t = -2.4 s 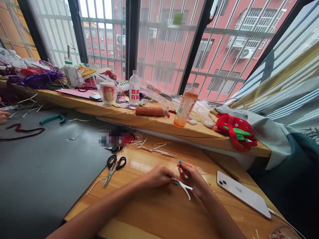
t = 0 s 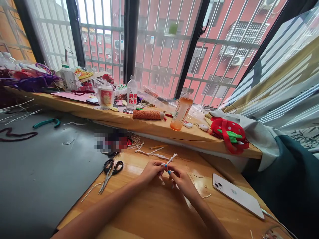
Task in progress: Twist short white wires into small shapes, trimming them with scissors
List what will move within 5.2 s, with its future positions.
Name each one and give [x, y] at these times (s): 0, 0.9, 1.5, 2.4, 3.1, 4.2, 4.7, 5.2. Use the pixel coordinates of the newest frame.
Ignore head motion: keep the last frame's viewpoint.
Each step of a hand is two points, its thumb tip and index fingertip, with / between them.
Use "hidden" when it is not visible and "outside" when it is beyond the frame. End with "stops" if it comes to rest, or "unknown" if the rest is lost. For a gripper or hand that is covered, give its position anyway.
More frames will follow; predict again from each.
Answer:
white wire bundle with tan thread: [170, 161] [178, 176] [175, 188] [169, 182] [168, 162] [175, 166] [169, 174] [172, 166]
left hand: [169, 165]/[168, 171] [170, 179]/[174, 184] [163, 181]/[168, 188] [163, 176]/[165, 181] [164, 164]/[165, 170] [171, 167]/[170, 176] [171, 175]/[169, 182] [166, 166]/[169, 167]
right hand: [168, 171]/[164, 168] [172, 171]/[172, 180] [173, 175]/[174, 179] [171, 177]/[171, 181] [169, 175]/[167, 181] [168, 169]/[167, 162] [173, 175]/[167, 176] [175, 167]/[171, 167]

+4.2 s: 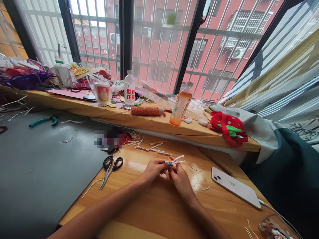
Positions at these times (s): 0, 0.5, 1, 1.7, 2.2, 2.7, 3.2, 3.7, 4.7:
white wire bundle with tan thread: [174, 161] [169, 169] [171, 161] [171, 159] [171, 160] [169, 163] [170, 163] [171, 163] [170, 166]
left hand: [171, 162]/[170, 170] [171, 170]/[169, 177] [166, 162]/[169, 162] [171, 163]/[170, 163] [170, 162]/[170, 163] [169, 166]/[168, 168] [168, 168]/[167, 171] [168, 165]/[171, 155] [168, 169]/[170, 171]
right hand: [168, 164]/[167, 158] [173, 170]/[167, 171] [175, 162]/[171, 162] [174, 162]/[171, 161] [174, 162]/[170, 161] [172, 167]/[169, 164] stops

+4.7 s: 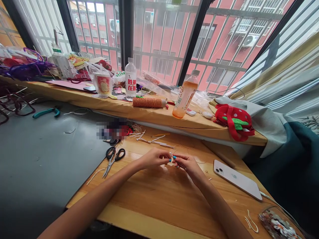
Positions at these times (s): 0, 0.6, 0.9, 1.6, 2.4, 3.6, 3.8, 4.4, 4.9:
white wire bundle with tan thread: [172, 157] [168, 166] [164, 164] [166, 159] [171, 155] [174, 153] stops
left hand: [170, 160]/[172, 163] [166, 160]/[167, 159] [164, 155]/[167, 158] [166, 149]/[168, 152] [168, 159]/[171, 162] [167, 148]/[168, 153] [168, 151]/[168, 154] [161, 139]/[168, 151] [170, 153]/[170, 157]
right hand: [174, 158]/[170, 155] [170, 165]/[165, 167] [169, 167]/[162, 167] [172, 162]/[168, 162] [174, 156]/[172, 156] [176, 155]/[174, 152] [175, 155]/[175, 153] [173, 156]/[172, 154] [176, 155]/[173, 151]

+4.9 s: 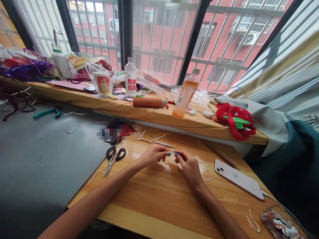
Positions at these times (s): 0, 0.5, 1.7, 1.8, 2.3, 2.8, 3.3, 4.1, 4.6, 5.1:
white wire bundle with tan thread: [174, 152] [174, 154] [177, 153] [177, 153] [178, 159] [179, 160] [178, 161] [178, 161] [177, 161] [172, 162]
left hand: [171, 153]/[170, 157] [173, 157]/[175, 157] [172, 155]/[174, 157] [171, 153]/[172, 155] [171, 152]/[170, 153] [167, 154]/[175, 151] [170, 155]/[172, 156] [170, 158]/[175, 160] [169, 158]/[173, 159] [167, 156]/[171, 149]
right hand: [176, 154]/[173, 151] [176, 156]/[172, 153] [177, 153]/[175, 152] [177, 153]/[176, 152] [176, 153]/[175, 154] [175, 155]/[174, 156] [173, 155]/[173, 157] [174, 155]/[173, 158] [173, 156]/[172, 157] [170, 156]/[169, 157]

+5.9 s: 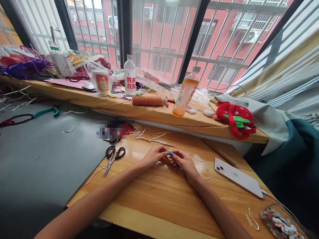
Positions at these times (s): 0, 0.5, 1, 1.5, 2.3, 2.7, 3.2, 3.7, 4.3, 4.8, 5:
white wire bundle with tan thread: [169, 156] [168, 156] [168, 156] [172, 160] [176, 160] [170, 160] [170, 159] [173, 164] [170, 163] stops
left hand: [171, 153]/[168, 153] [171, 152]/[168, 153] [169, 152]/[168, 153] [168, 153]/[167, 154] [166, 160]/[168, 161] [160, 160]/[162, 163] [168, 159]/[167, 155] [167, 158]/[168, 159] [167, 161]/[169, 163] [165, 162]/[166, 165] [165, 165]/[169, 169]
right hand: [172, 154]/[169, 153] [171, 156]/[168, 155] [171, 158]/[165, 156] [174, 155]/[169, 155] [177, 155]/[175, 156] [182, 158]/[178, 161] [176, 159]/[173, 161] [176, 158]/[170, 159] [173, 160]/[173, 165] stops

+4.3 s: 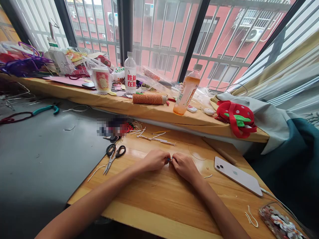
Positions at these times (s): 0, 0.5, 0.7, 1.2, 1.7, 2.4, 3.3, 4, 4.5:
black-handled scissors: [113, 157] [113, 157] [113, 157] [113, 157] [113, 157] [113, 157] [113, 157] [126, 150] [184, 155]
left hand: [167, 160]/[169, 162] [165, 160]/[167, 163] [166, 163]/[170, 167] [167, 152]/[169, 155] [167, 154]/[169, 155] [166, 159]/[171, 162] [154, 155]/[150, 155] [124, 151]/[126, 152] [183, 149]/[188, 150]
right hand: [174, 158]/[174, 163] [173, 157]/[172, 163] [175, 156]/[173, 163] [175, 153]/[174, 148] [173, 158]/[168, 158] [175, 156]/[172, 162] [174, 158]/[168, 158] [186, 149]/[182, 141] [189, 154]/[178, 146]

